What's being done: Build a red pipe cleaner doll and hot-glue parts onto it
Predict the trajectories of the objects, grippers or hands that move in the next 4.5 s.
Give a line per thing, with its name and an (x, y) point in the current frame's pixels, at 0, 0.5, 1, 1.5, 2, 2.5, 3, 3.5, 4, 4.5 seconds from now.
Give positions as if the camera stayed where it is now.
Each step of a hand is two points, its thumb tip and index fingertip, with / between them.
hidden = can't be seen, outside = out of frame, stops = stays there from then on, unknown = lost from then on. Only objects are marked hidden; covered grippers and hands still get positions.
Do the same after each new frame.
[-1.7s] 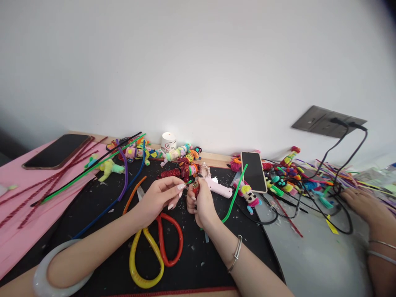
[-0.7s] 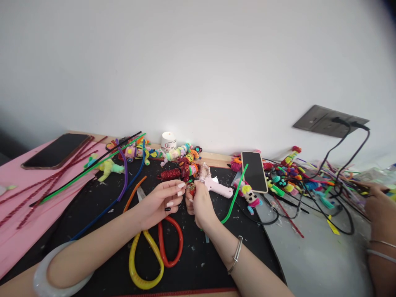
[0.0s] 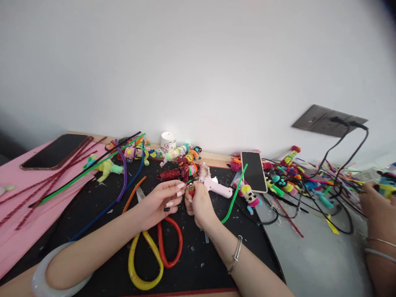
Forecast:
left hand: (186, 187)/(182, 190) (186, 188)/(182, 191) (187, 188)/(182, 192) (185, 188)/(183, 190) (183, 188)/(179, 189) (184, 188)/(181, 189) (184, 188)/(180, 190) (183, 184)/(181, 191) (177, 189)/(182, 189) (178, 192)/(185, 190)

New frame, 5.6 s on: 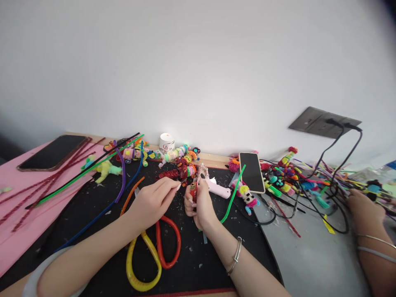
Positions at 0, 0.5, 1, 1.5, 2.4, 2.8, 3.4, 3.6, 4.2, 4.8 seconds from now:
red lighter: (194, 193) (222, 166) (212, 171) stops
left hand: (175, 190)/(183, 188) (171, 177)/(172, 182) (170, 175)/(171, 180) (177, 183)/(176, 189) (178, 187)/(178, 194) stops
right hand: (198, 177)/(190, 199) (222, 171)/(221, 165) (217, 165)/(215, 161) (194, 185)/(189, 181) (194, 186)/(188, 185) (194, 186)/(188, 185) (193, 187)/(188, 188) stops

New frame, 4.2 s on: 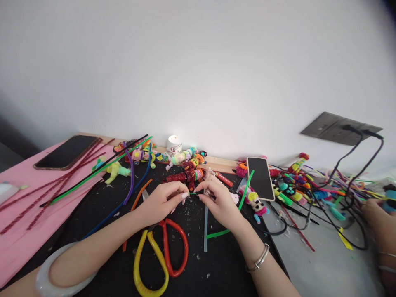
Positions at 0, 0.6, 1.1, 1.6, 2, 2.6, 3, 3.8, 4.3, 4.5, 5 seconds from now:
small green ribbon piece: (192, 193) (192, 194) (192, 195) (191, 198) (191, 202) (190, 207) (191, 213) (193, 201) stops
left hand: (187, 193)/(187, 200) (187, 194)/(186, 201) (188, 195)/(186, 202) (188, 197)/(184, 206) (187, 201)/(183, 210) (188, 205)/(184, 212) (189, 211)/(184, 218) (190, 201)/(186, 206) (190, 201)/(187, 208) (190, 200)/(188, 206) (190, 202)/(191, 208)
right hand: (201, 194)/(196, 193) (201, 193)/(196, 195) (202, 194)/(196, 195) (201, 196)/(195, 197) (200, 199)/(194, 201) (199, 204)/(193, 206) (197, 210)/(194, 211) (199, 193)/(199, 200) (195, 195)/(199, 205) stops

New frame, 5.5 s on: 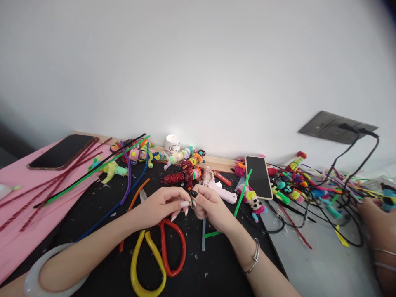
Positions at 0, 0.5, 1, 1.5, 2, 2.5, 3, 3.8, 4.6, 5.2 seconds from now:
small green ribbon piece: (191, 201) (191, 202) (192, 198) (189, 196) (189, 194) (189, 194) hidden hidden (188, 194) (188, 193)
left hand: (189, 202)/(189, 209) (189, 203)/(188, 211) (188, 200)/(190, 204) (186, 195)/(183, 207) (184, 195)/(180, 205) (183, 196)/(182, 205) (183, 197)/(181, 205) (182, 200)/(180, 207) (184, 192)/(187, 196) (185, 192)/(183, 203)

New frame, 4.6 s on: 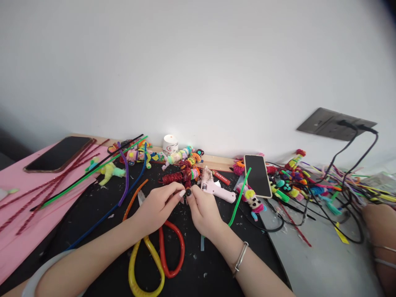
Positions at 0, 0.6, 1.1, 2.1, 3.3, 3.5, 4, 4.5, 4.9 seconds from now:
red pipe cleaner doll: (186, 175) (186, 175) (186, 175) (186, 175) (182, 168) (179, 165) (170, 156) (160, 152) (165, 155)
left hand: (182, 192)/(185, 196) (183, 192)/(181, 203) (184, 193)/(180, 208) (174, 179)/(165, 194) (172, 174)/(177, 162) (169, 172)/(173, 160) (165, 166)/(166, 156) (159, 163)/(159, 162) (161, 166)/(164, 166)
right hand: (190, 194)/(191, 203) (190, 192)/(188, 200) (189, 196)/(185, 203) (193, 194)/(189, 197) (223, 180)/(221, 185) (220, 179)/(220, 189) (237, 174)/(236, 177) (256, 169)/(253, 177) (260, 167)/(244, 173)

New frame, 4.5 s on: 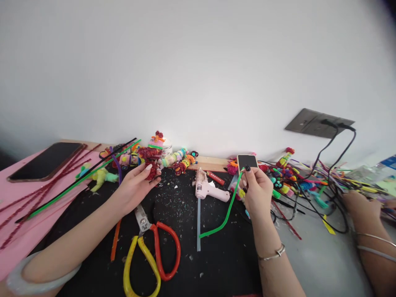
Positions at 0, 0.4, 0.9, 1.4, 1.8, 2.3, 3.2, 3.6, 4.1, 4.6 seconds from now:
red pipe cleaner doll: (153, 155) (159, 158) (160, 158) (162, 162) (166, 164) (178, 177) stops
pink hot glue gun: (205, 188) (205, 188) (205, 188) (219, 178) (245, 163) (222, 183) (215, 185) stops
green pipe cleaner: (230, 209) (230, 209) (230, 209) (235, 216) (241, 207) (231, 244) stops
left hand: (153, 166)/(153, 165) (155, 169)/(158, 169) (159, 173)/(160, 169) (161, 175)/(164, 171) (166, 178)/(167, 170) (173, 188)/(173, 175) stops
right hand: (247, 168)/(245, 176) (250, 166)/(236, 173) (235, 178)/(234, 172) (224, 191)/(217, 177) (235, 178)/(236, 166) (212, 192)/(208, 187) (208, 193)/(205, 195) (208, 193)/(206, 195) (208, 194)/(213, 203) (209, 194)/(211, 201)

